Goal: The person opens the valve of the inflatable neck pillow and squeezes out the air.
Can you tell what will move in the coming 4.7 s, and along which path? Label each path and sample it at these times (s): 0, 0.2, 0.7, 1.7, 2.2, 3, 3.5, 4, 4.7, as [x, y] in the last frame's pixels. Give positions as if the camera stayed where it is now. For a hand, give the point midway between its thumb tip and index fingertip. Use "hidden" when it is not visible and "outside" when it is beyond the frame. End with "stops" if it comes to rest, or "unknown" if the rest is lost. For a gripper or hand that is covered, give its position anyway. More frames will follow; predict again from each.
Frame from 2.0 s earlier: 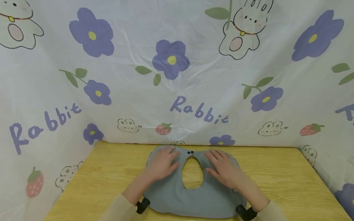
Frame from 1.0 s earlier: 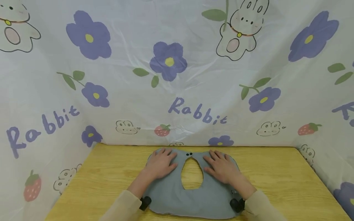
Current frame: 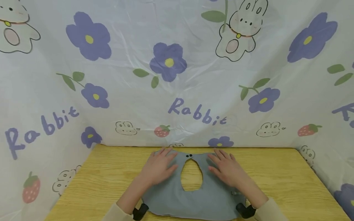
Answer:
left hand: [173, 158] [171, 160] [168, 168] [167, 170] [166, 179] [166, 183] [168, 186] [172, 196] [172, 197]
right hand: [203, 161] [205, 163] [205, 167] [206, 168] [207, 175] [207, 177] [207, 183] [208, 188] [209, 188]

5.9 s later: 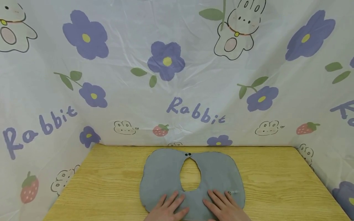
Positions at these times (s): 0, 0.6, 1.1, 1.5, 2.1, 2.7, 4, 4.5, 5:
left hand: [183, 215] [183, 216] [179, 200] [169, 169] [169, 160] [168, 161] [164, 173] [163, 174] [164, 184]
right hand: [199, 208] [199, 208] [201, 192] [202, 172] [199, 162] [200, 163] [204, 172] [206, 174] [209, 179]

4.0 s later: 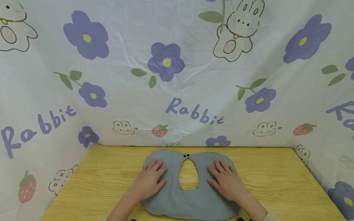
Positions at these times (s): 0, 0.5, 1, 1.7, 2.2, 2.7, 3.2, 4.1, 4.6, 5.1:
left hand: [163, 173] [162, 174] [163, 184] [163, 187] [165, 194] [165, 197] [164, 200] [175, 216] [176, 218] [177, 212]
right hand: [202, 172] [205, 174] [207, 179] [207, 181] [207, 186] [208, 190] [207, 192] [197, 208] unknown

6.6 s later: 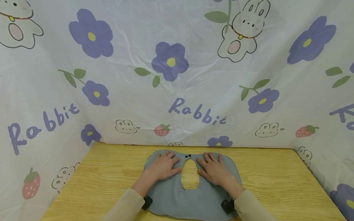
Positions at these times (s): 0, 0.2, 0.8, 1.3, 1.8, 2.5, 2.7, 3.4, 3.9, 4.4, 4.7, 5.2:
left hand: [176, 163] [176, 163] [170, 165] [169, 166] [168, 166] [170, 176] [170, 177] [169, 178] [167, 181] [170, 191] stops

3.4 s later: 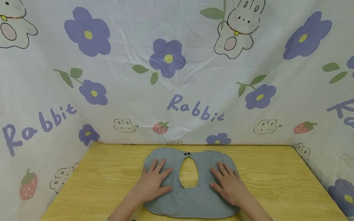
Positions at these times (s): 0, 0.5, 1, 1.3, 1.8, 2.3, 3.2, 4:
left hand: [168, 176] [166, 179] [169, 189] [169, 190] [169, 191] [177, 193] [187, 206] [187, 206]
right hand: [205, 174] [205, 177] [203, 184] [204, 185] [205, 185] [200, 188] [191, 200] [191, 200]

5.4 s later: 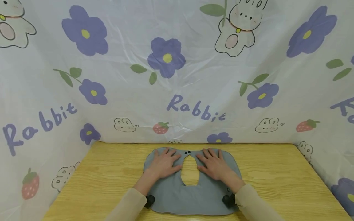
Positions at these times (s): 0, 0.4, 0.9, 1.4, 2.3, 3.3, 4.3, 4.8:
left hand: [177, 160] [177, 160] [176, 160] [169, 149] [171, 161] [168, 159] [167, 171] [167, 171]
right hand: [192, 160] [192, 160] [192, 160] [199, 154] unknown

